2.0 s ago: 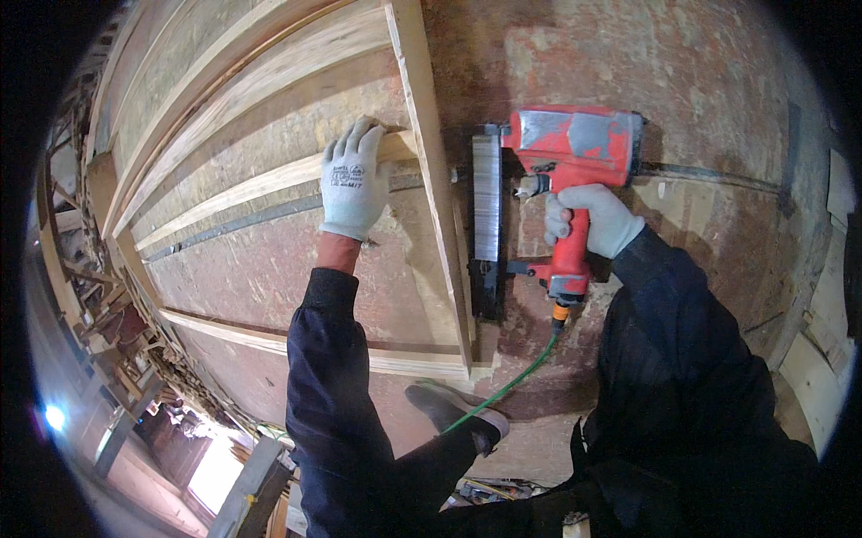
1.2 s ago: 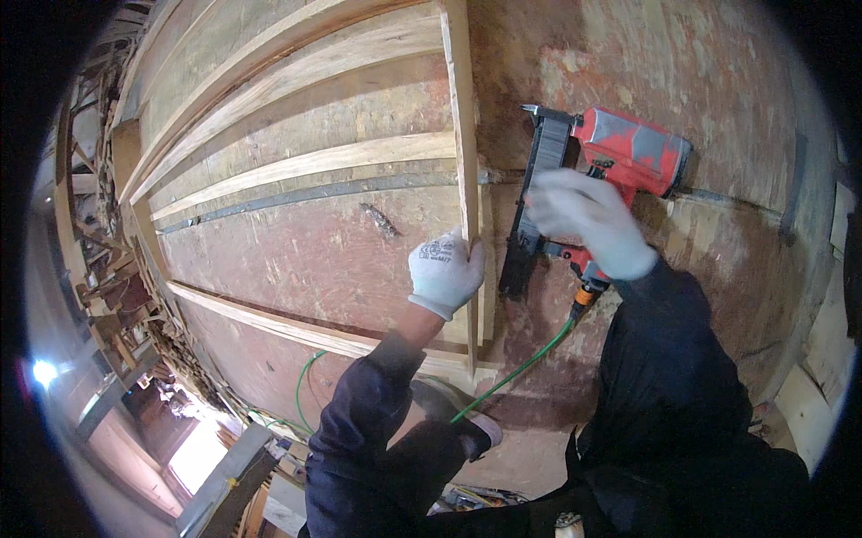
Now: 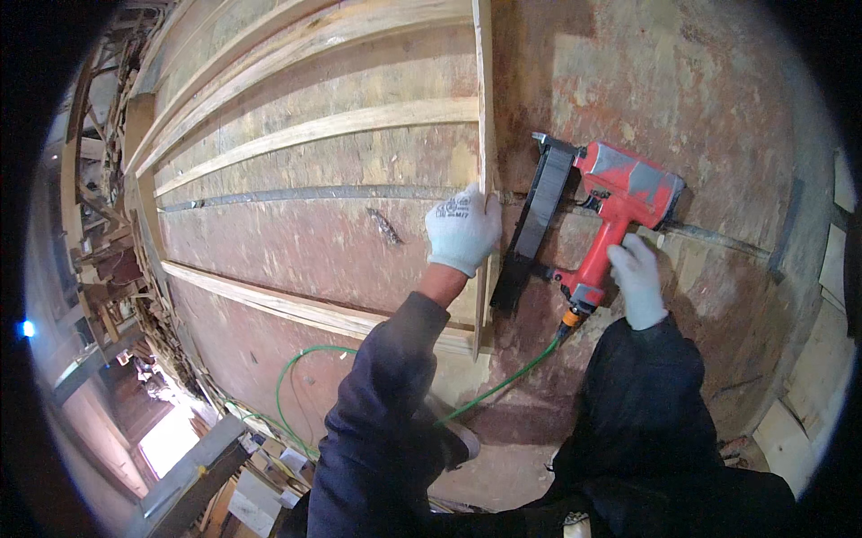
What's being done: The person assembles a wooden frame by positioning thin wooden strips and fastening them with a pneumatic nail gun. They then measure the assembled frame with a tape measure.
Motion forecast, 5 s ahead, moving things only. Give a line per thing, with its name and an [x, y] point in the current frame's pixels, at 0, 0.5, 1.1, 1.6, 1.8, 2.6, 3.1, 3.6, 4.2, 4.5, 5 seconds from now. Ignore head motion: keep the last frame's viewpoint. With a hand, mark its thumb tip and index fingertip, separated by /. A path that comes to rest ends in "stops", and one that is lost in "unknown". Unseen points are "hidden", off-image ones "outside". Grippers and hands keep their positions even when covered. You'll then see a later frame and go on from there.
red pneumatic nail gun: [606, 208] [598, 181] [591, 164] [592, 164] [593, 166] [593, 167] [600, 172] [607, 189] [606, 204] [608, 209] [616, 206]
wooden frame: [317, 134] [332, 126] [339, 122] [342, 120] [340, 122] [336, 124] [325, 128] [298, 178] [272, 134] [259, 145] [271, 129]
left hand: [494, 196]/[482, 203] [491, 201]/[485, 205] [478, 200]/[481, 205] [477, 199]/[479, 209] [478, 200]/[479, 209] [479, 201]/[481, 205] [487, 199]/[480, 205] [467, 257]/[457, 260] [447, 298]/[432, 298] [451, 288]/[436, 283] [344, 162]/[346, 154]
right hand: [616, 246]/[611, 240] [609, 188]/[612, 210] [589, 174]/[596, 192] [590, 173]/[594, 191] [592, 175]/[594, 192] [594, 177]/[596, 195] [603, 176]/[601, 192] [616, 185]/[619, 207] [600, 202]/[592, 203] [596, 205]/[592, 202] [607, 216]/[609, 213]

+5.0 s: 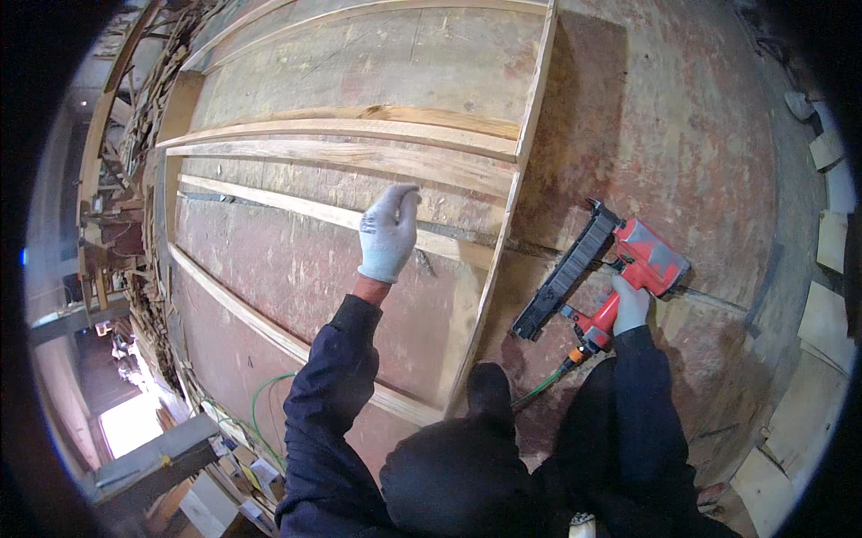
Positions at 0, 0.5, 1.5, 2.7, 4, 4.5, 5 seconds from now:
red pneumatic nail gun: [625, 272] [631, 283] [636, 281] [631, 210] stops
left hand: [412, 198]/[414, 192] [433, 201]/[439, 187] [448, 164]/[448, 146] [493, 134]/[486, 105] [490, 132]/[483, 121] [489, 131]/[484, 122] [497, 146]/[491, 117]
right hand: [615, 280]/[617, 277] [624, 291]/[627, 287] [627, 292]/[627, 287] [625, 214]/[628, 216] stops

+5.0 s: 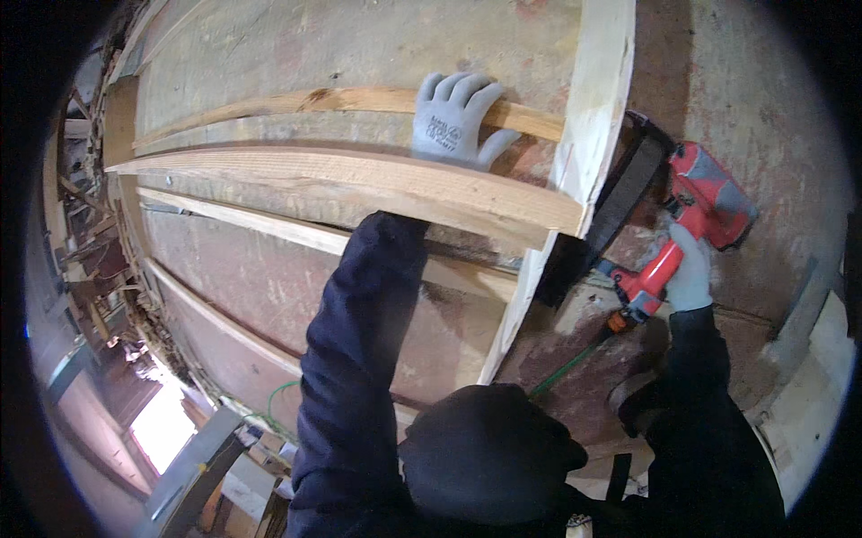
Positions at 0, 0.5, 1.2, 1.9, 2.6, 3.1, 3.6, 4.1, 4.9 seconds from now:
red pneumatic nail gun: [680, 215] [675, 213] [659, 209] [657, 213] [659, 209] [656, 209] [655, 212] [654, 217] [653, 219]
left hand: [510, 130]/[501, 88] [495, 125]/[493, 91] stops
right hand: [676, 226]/[671, 225] [676, 233]/[671, 250] [658, 236]/[658, 259] [659, 237]/[646, 249] [658, 231]/[657, 251] [659, 234]/[651, 250] [655, 234]/[652, 253] stops

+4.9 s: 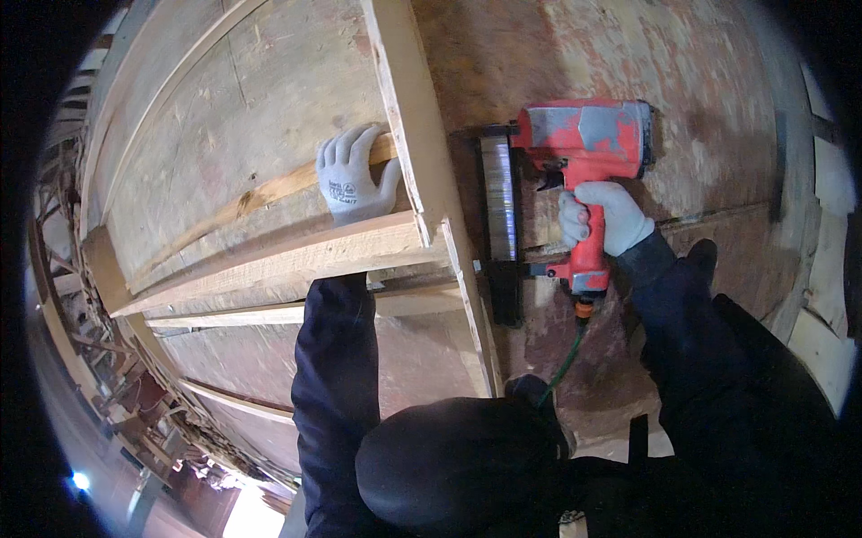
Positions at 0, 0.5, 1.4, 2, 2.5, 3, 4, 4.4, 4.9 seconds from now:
red pneumatic nail gun: [571, 169] [601, 154] [687, 248] [783, 226] hidden hidden [109, 65] [125, 58] [141, 51]
green air hose: [568, 360] [529, 445] [484, 519] [609, 521] hidden hidden hidden hidden hidden
left hand: [393, 158]/[376, 130] [399, 174]/[369, 142] [513, 533]/[515, 521] outside outside unknown
right hand: [578, 189]/[585, 209] [585, 173]/[589, 191] [750, 315]/[744, 369] unknown

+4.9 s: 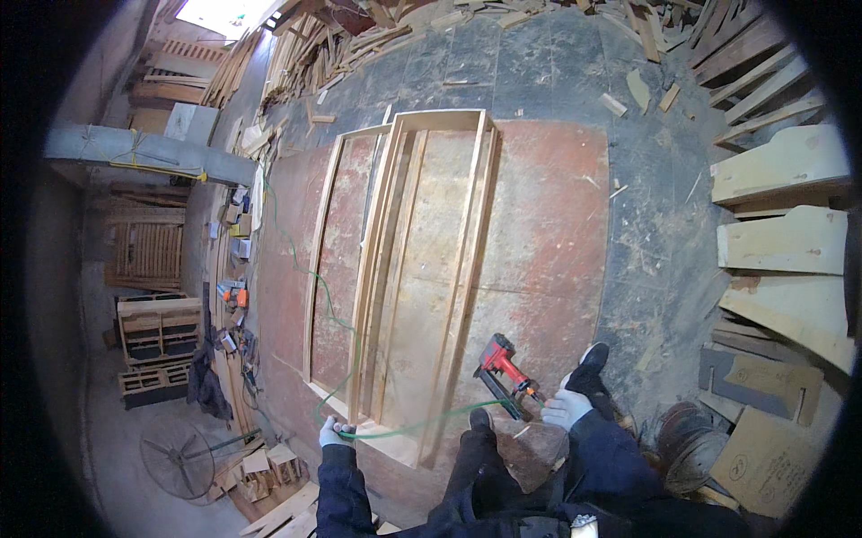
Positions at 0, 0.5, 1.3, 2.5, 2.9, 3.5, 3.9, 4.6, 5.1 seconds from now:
green air hose: [377, 434] [366, 325] [478, 8] outside stops
claw hammer: hidden hidden hidden outside outside outside outside [401, 23] [398, 84]
left hand: [327, 414]/[331, 416] [341, 362]/[342, 368] [543, 19]/[532, 24] unknown
right hand: [563, 392]/[556, 396] [690, 351]/[684, 354] [647, 115]/[650, 118] outside outside outside outside outside outside

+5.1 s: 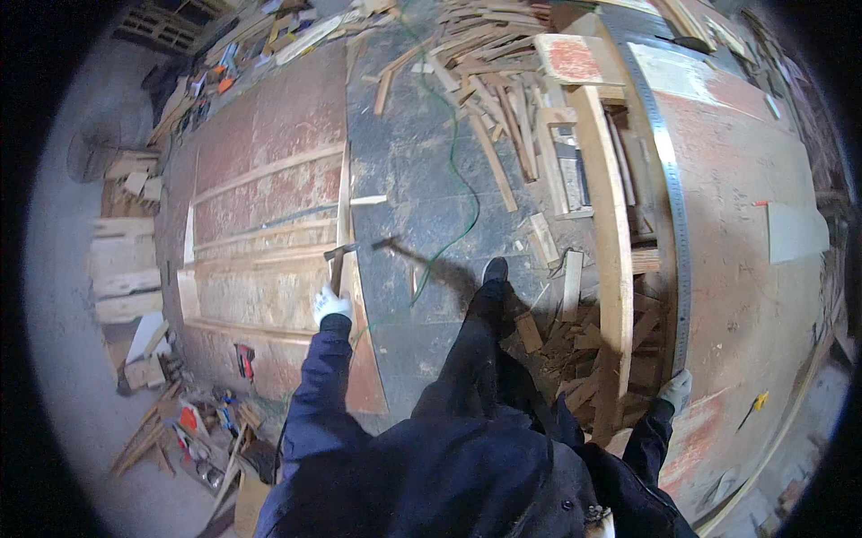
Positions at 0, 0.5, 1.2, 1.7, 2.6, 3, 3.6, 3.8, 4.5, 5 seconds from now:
claw hammer: [337, 266] [413, 200] [413, 200] [413, 200] [413, 200] [413, 200] [413, 200] [413, 200] hidden hidden
red-handled pliers: outside outside outside outside outside [414, 116] [313, 86] [317, 99] stops
bundle of short wooden strips: [684, 20] [684, 20] [684, 20] [684, 20] [684, 20] [684, 20] [684, 20] [684, 20] outside [682, 11]
left hand: [350, 289]/[333, 282] outside unknown
right hand: [685, 370]/[677, 374] [679, 370]/[674, 370] [669, 377]/[666, 378] [671, 226]/[670, 230] [672, 189]/[668, 198] [678, 188]/[674, 201] [670, 184]/[667, 191] [673, 121]/[682, 128] [653, 8]/[673, 5] [688, 20]/[707, 24]

